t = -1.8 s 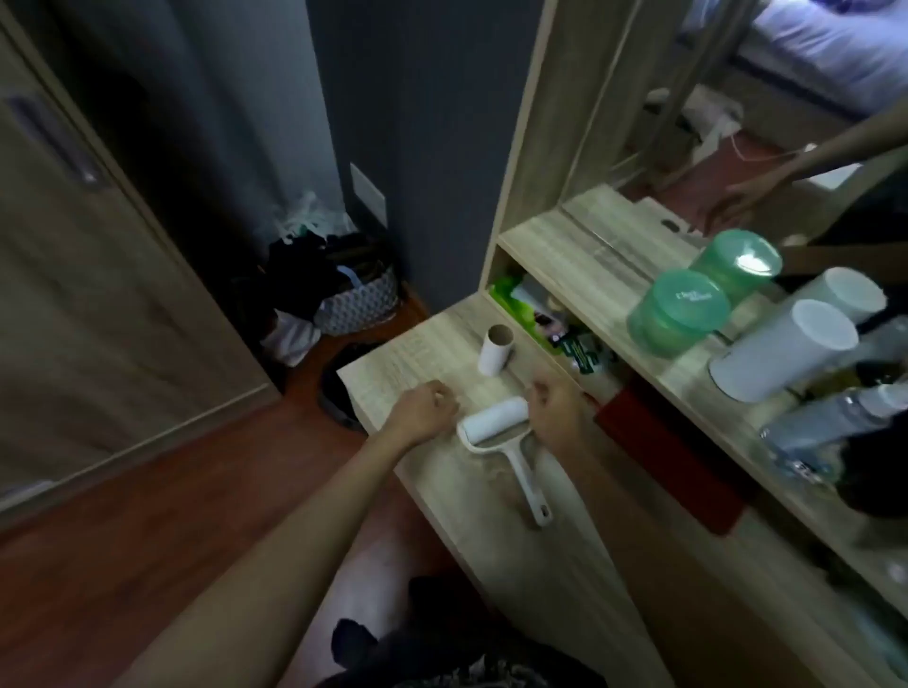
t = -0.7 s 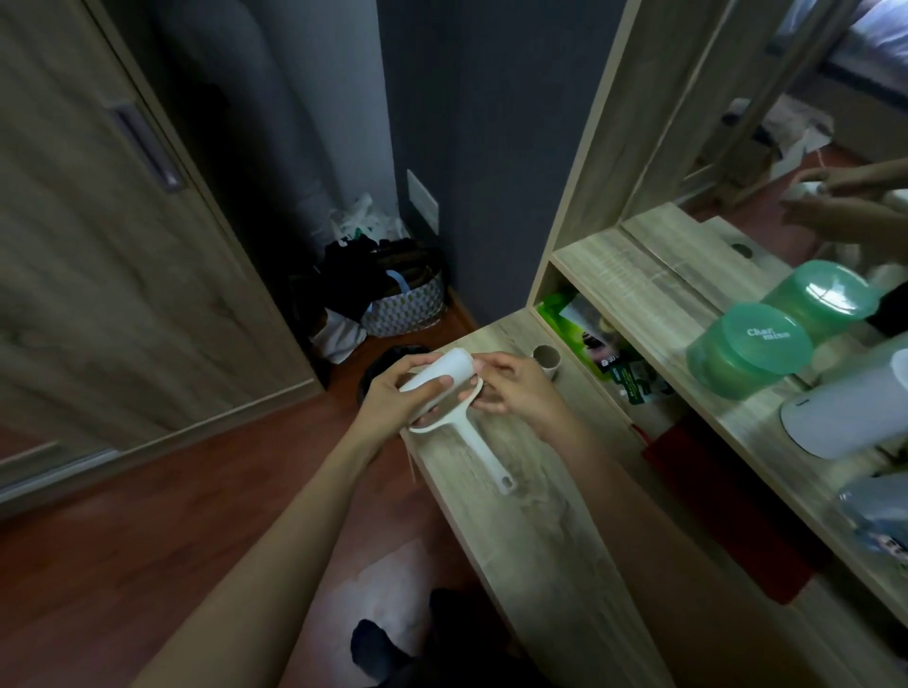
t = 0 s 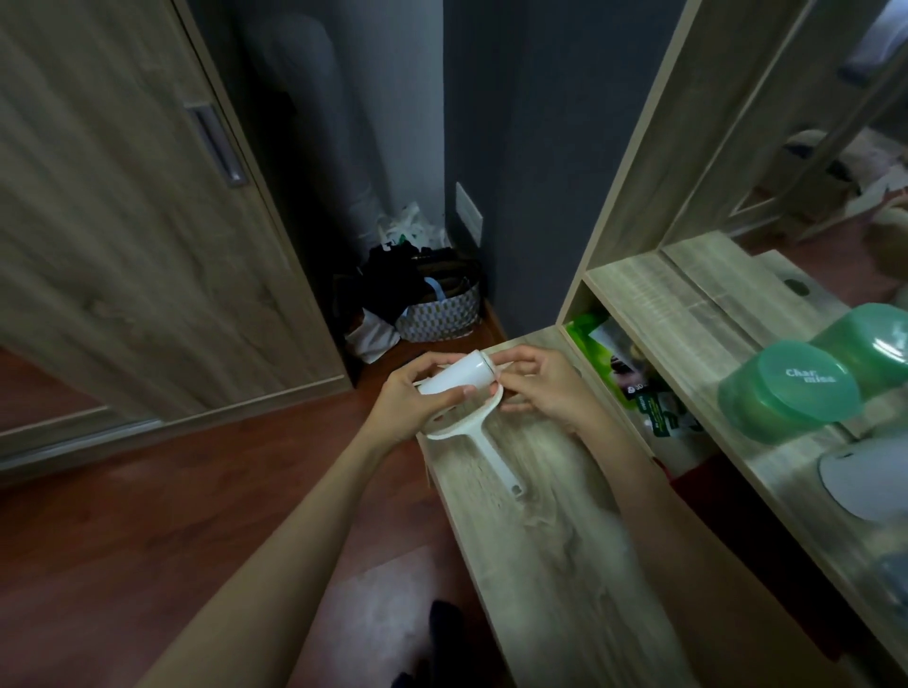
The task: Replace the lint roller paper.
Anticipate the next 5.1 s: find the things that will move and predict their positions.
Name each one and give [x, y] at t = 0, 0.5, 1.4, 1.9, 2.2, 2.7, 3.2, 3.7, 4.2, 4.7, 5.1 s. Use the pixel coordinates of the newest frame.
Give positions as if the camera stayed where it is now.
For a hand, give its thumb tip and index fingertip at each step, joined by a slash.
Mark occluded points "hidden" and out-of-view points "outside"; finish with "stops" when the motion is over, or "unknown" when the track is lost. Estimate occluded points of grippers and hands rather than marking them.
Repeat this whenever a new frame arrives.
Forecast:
white lint roller handle: [480, 438] [458, 447] [506, 486] [511, 500] [501, 503] [533, 493] [548, 533] [567, 502] stops
white lint paper roll: [457, 376] [447, 387] [495, 419] [494, 429] [493, 415] [503, 427] [495, 447] [474, 426] [473, 425] [469, 409] [468, 398]
left hand: [473, 390]/[467, 363] [468, 401]/[454, 376] [510, 432]/[510, 394] [509, 447]/[510, 405] [507, 431]/[507, 394] [509, 423]/[506, 407] [505, 436]/[497, 433] [484, 419]/[474, 407] [477, 423]/[464, 420] [468, 392]/[464, 394] [460, 378]/[461, 381]
right hand: [490, 375]/[487, 363] [484, 378]/[482, 371] [528, 407]/[525, 408] [524, 412]/[523, 419] [523, 422]/[530, 421] [540, 407]/[532, 408] [552, 446]/[546, 445] [575, 430]/[559, 429] [587, 434]/[573, 424] [515, 416]/[513, 395] [494, 419]/[508, 398]

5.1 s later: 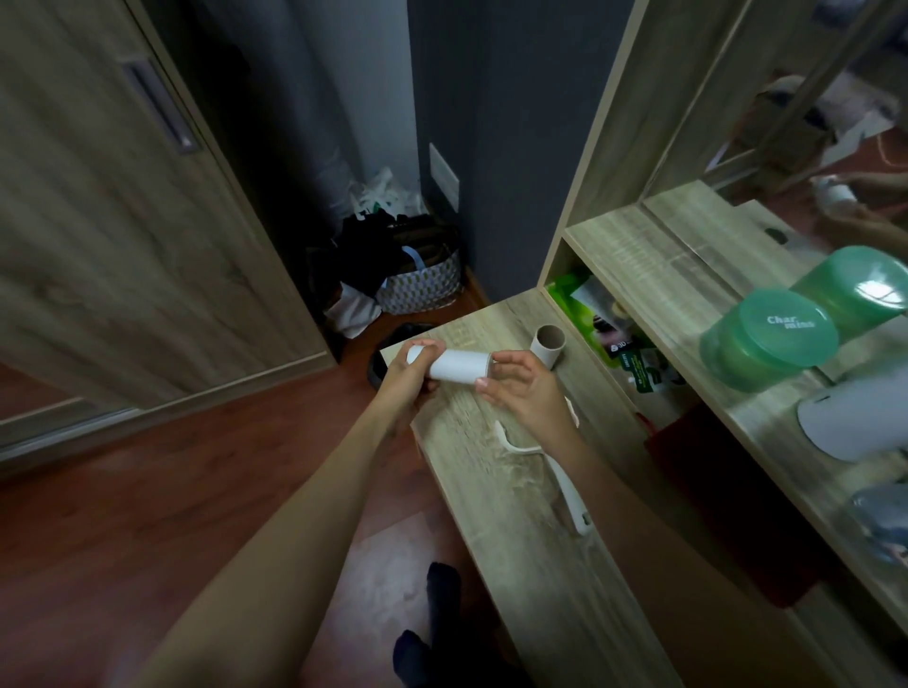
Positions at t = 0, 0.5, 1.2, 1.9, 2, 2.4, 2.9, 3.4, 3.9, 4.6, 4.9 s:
white lint paper roll: [450, 365] [448, 361] [445, 371] [434, 369] [450, 369] [470, 363] [477, 367] [476, 362] [478, 361] [488, 357] [490, 357]
round white end cap: [492, 367] [488, 363] [499, 371] [498, 386] stops
left hand: [441, 345]/[442, 348] [441, 340]/[442, 347] [434, 355]/[436, 357] [414, 353]/[417, 355] [427, 351]/[430, 355] [440, 361]/[458, 363] [443, 371]/[455, 372] [440, 363]/[452, 363] [442, 360]/[454, 360] [450, 361]/[458, 357] [453, 359]/[460, 355]
right hand: [478, 385]/[491, 363] [475, 380]/[491, 363] [501, 384]/[518, 374] [504, 371]/[500, 374] [488, 362]/[486, 366] [491, 354]/[504, 335] [495, 358]/[506, 339] [496, 355]/[507, 341] [499, 356]/[510, 342] [511, 349]/[521, 338] [516, 349]/[524, 337]

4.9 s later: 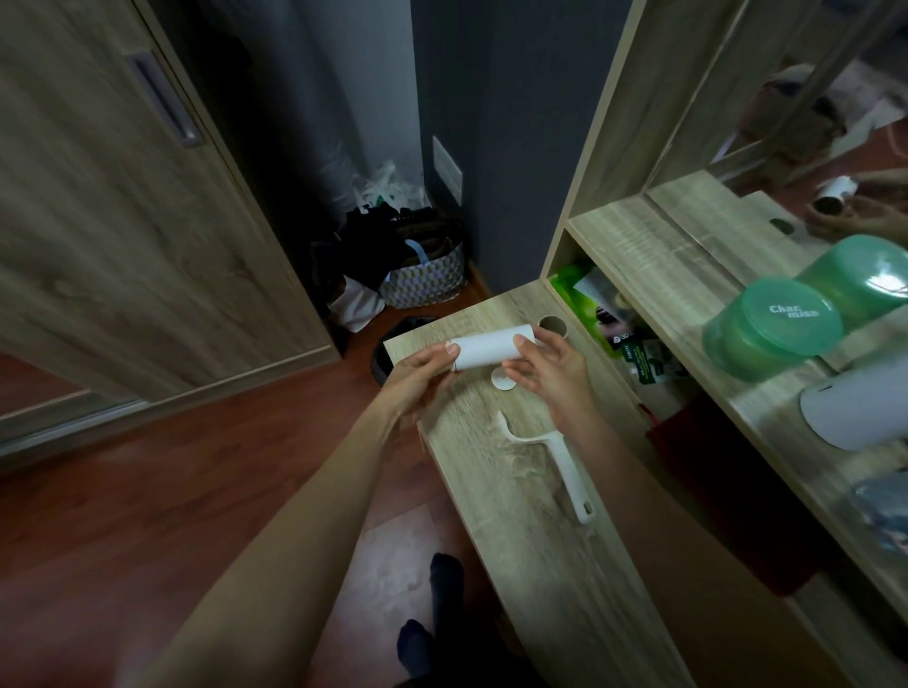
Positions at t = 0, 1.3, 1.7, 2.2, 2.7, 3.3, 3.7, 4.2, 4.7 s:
white lint paper roll: [492, 348] [512, 346] [500, 342] [421, 325] [374, 336] [412, 364] [417, 373] [417, 373] hidden
round white end cap: [451, 355] [459, 374] stops
left hand: [455, 350]/[462, 346] [451, 395]/[448, 360] [437, 350]/[438, 330] [382, 320]/[381, 303] [347, 319]/[340, 316] [393, 348]/[388, 342] [382, 336]/[389, 332] [378, 334]/[391, 331] [429, 357]/[432, 338]
right hand: [517, 339]/[526, 327] [536, 341]/[547, 326] [524, 340]/[536, 322] [438, 309]/[443, 294] [428, 292]/[440, 289] [436, 295]/[446, 292] [436, 295]/[445, 292] [439, 292]/[443, 300] [508, 306]/[518, 286]

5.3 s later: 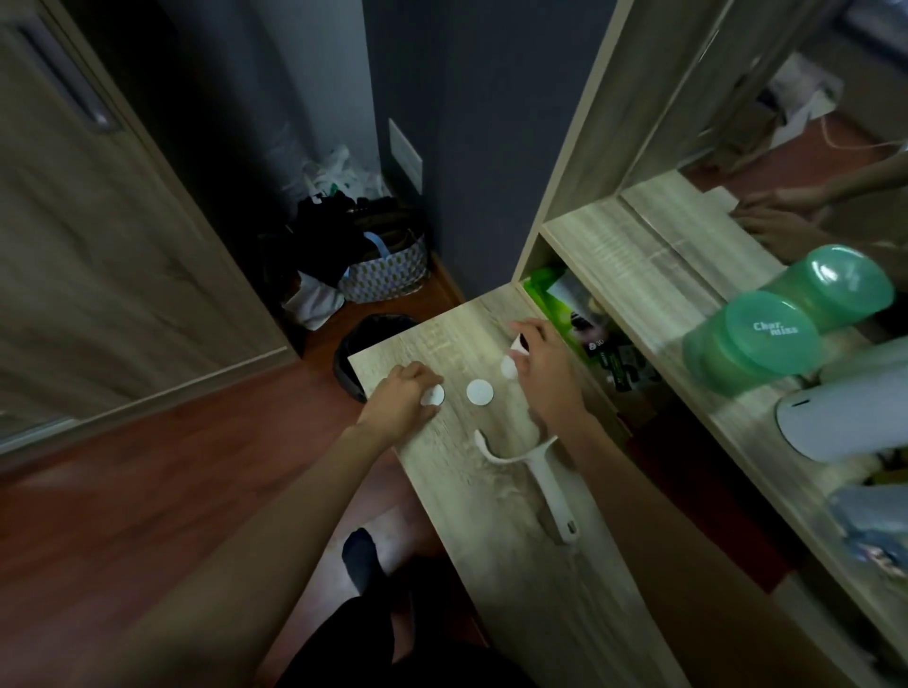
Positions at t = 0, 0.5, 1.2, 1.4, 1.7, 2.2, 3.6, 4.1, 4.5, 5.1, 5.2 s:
white lint roller handle: [541, 468] [541, 468] [541, 468] [541, 468] [541, 468] [541, 468] [541, 468] [548, 444] [512, 433] [494, 404] [493, 404]
white lint paper roll: [515, 355] [477, 340] [454, 334] [456, 332] [451, 342] [414, 347] [442, 370] [436, 383] [439, 375] [445, 369] [446, 370]
round white end cap: [480, 392] [480, 392] [480, 392] [480, 392] [480, 392] [479, 391] [465, 337] [440, 345] [435, 335] [447, 328] [448, 327]
round white end cap: [433, 394] [428, 341] [410, 323] [412, 321] hidden hidden [419, 405] [435, 424] [442, 416] stops
left hand: [436, 407]/[439, 379] [430, 348]/[430, 326] [408, 325]/[409, 311] [409, 324]/[412, 311] [411, 324]/[412, 328] [384, 341]/[383, 336] [440, 389]/[443, 347] [449, 407]/[433, 334] [449, 384]/[432, 339] [452, 378]/[439, 333] [454, 379]/[441, 333]
right hand: [518, 348]/[514, 325] [498, 333]/[504, 315] [475, 333]/[479, 320] [475, 333]/[478, 320] [472, 340]/[475, 325] [464, 404]/[472, 372] [478, 348]/[476, 340] [535, 432]/[559, 429] [526, 394]/[522, 389] [497, 354]/[496, 341] [496, 353]/[496, 339]

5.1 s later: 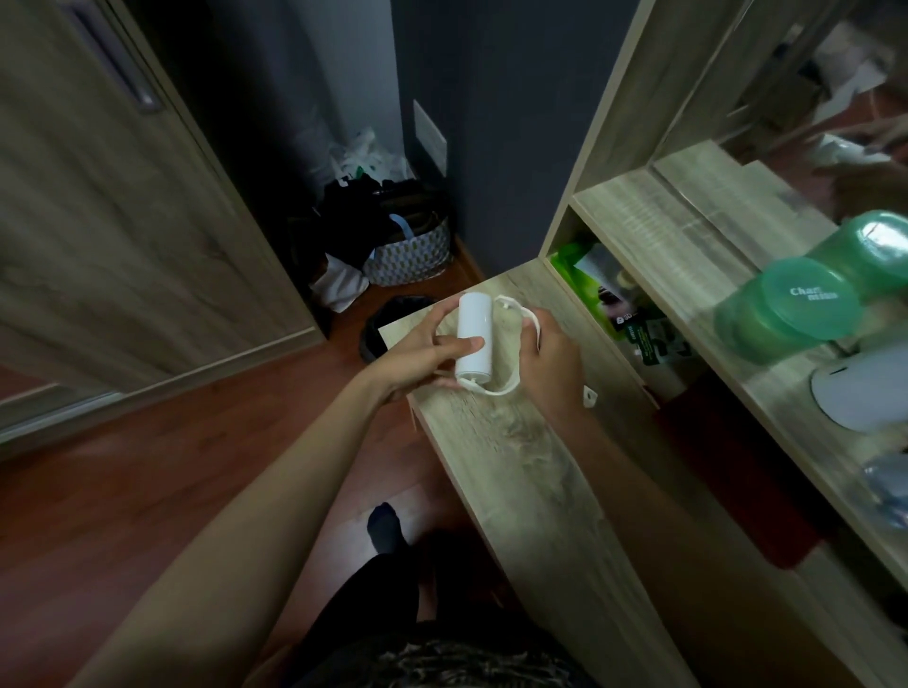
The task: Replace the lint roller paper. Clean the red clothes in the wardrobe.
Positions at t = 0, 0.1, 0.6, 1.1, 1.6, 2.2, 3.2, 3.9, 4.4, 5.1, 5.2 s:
white lint roller handle: [522, 372] [520, 371] [520, 376] [514, 383] [509, 385] [475, 344] [271, 215] outside outside outside outside
white lint paper roll: [474, 338] [475, 339] [475, 348] [474, 362] [474, 362] [458, 293] [328, 197] [153, 15] outside outside outside
round white end cap: [477, 296] [478, 296] [479, 305] [485, 319] [492, 322] [500, 285] [374, 180] [192, 1] outside outside outside
round white end cap: [472, 377] [474, 378] [471, 391] [463, 403] [454, 399] [414, 300] [280, 215] [105, 24] outside outside outside
left hand: [482, 343]/[469, 302] [485, 344]/[471, 302] [485, 354]/[470, 307] [484, 369]/[480, 320] [478, 366]/[478, 319] [455, 296]/[455, 271] [241, 201]/[248, 189] [76, 56]/[89, 78] [108, 53]/[96, 93] outside outside
right hand: [526, 321]/[525, 309] [526, 320]/[526, 308] [527, 325]/[524, 321] [519, 334]/[516, 338] [519, 339]/[510, 346] [491, 322]/[454, 371] [366, 230]/[348, 290] [185, 54]/[172, 116] [162, 1]/[151, 61] [16, 4]/[8, 69] outside

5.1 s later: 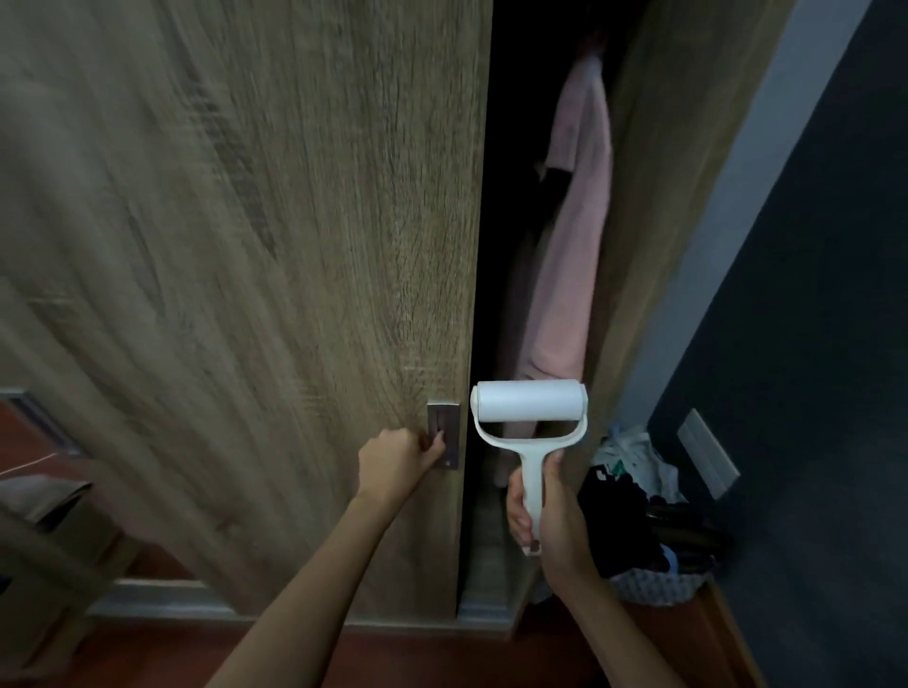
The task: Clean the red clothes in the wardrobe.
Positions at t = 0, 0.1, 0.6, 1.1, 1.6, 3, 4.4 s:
white lint roller handle: [532, 465] [498, 459] [336, 440] [233, 417] [203, 407] [56, 346] outside
white lint paper roll: [529, 400] [498, 393] [346, 374] [235, 354] [201, 345] [13, 283] outside
round white end cap: [582, 400] [550, 394] [390, 379] [278, 354] [243, 341] [68, 266] outside
round white end cap: [475, 401] [444, 394] [298, 370] [188, 354] [152, 348] outside outside
wooden sliding wardrobe door: [277, 305] [277, 305] [277, 305] [277, 305] outside outside outside
red polo shirt: hidden hidden hidden [32, 283] [32, 283] outside outside
left hand: [441, 433]/[410, 454] [421, 433]/[391, 453] [287, 429]/[265, 451] [166, 426]/[146, 447] [124, 426]/[101, 450] outside outside
right hand: [553, 446]/[509, 496] [518, 444]/[477, 491] [338, 422]/[327, 469] [250, 399]/[216, 446] [217, 404]/[177, 438] [67, 322]/[37, 382] outside

